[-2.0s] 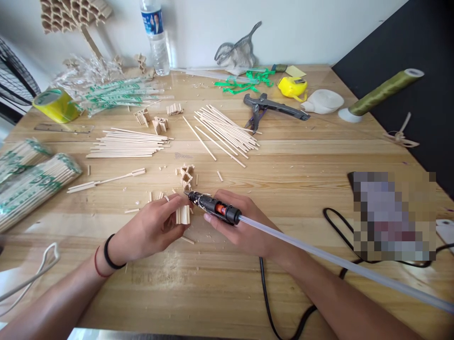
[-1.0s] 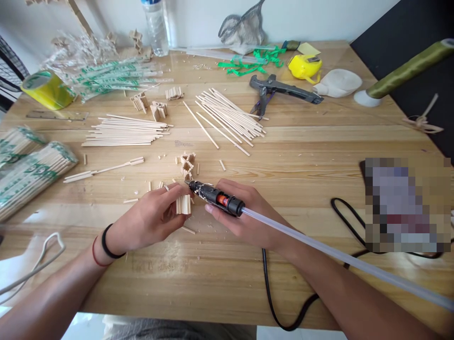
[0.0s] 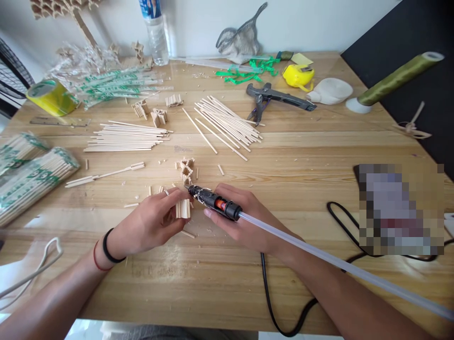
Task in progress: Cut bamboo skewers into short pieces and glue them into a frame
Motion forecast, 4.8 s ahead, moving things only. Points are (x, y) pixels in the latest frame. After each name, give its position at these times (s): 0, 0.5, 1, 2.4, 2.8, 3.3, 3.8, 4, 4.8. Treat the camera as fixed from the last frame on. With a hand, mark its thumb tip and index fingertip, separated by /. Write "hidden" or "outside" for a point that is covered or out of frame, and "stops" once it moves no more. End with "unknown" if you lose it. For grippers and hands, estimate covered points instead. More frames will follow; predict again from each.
black hot glue gun: (216, 203) (214, 202) (226, 189) (212, 203) stops
small block of glued bamboo pieces: (183, 209) (182, 209) (182, 208) (189, 223) stops
left hand: (183, 215)/(194, 198) (183, 214)/(194, 199) (184, 213)/(193, 204) (181, 227)/(204, 209) (188, 229)/(204, 212) (190, 229)/(204, 209) stops
right hand: (208, 209)/(219, 214) (207, 209)/(217, 214) (213, 194)/(228, 204) (213, 212)/(211, 211) stops

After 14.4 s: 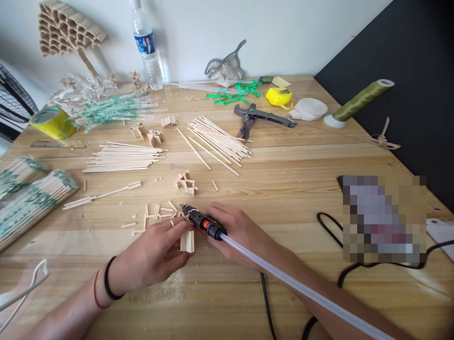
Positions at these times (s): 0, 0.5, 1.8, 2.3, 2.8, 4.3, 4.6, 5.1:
left hand: (183, 246)/(198, 233) (183, 246)/(200, 233) (191, 252)/(202, 234) stops

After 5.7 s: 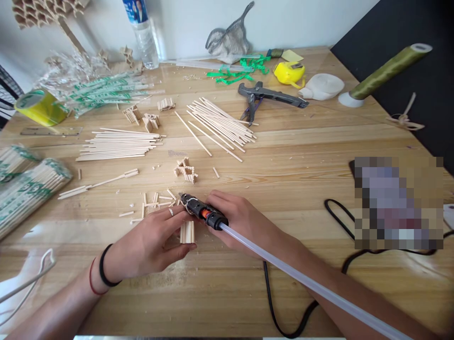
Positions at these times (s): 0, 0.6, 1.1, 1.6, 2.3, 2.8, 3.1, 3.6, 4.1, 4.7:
black hot glue gun: (204, 212) (204, 212) (205, 212) (204, 213) (209, 203) (205, 205) stops

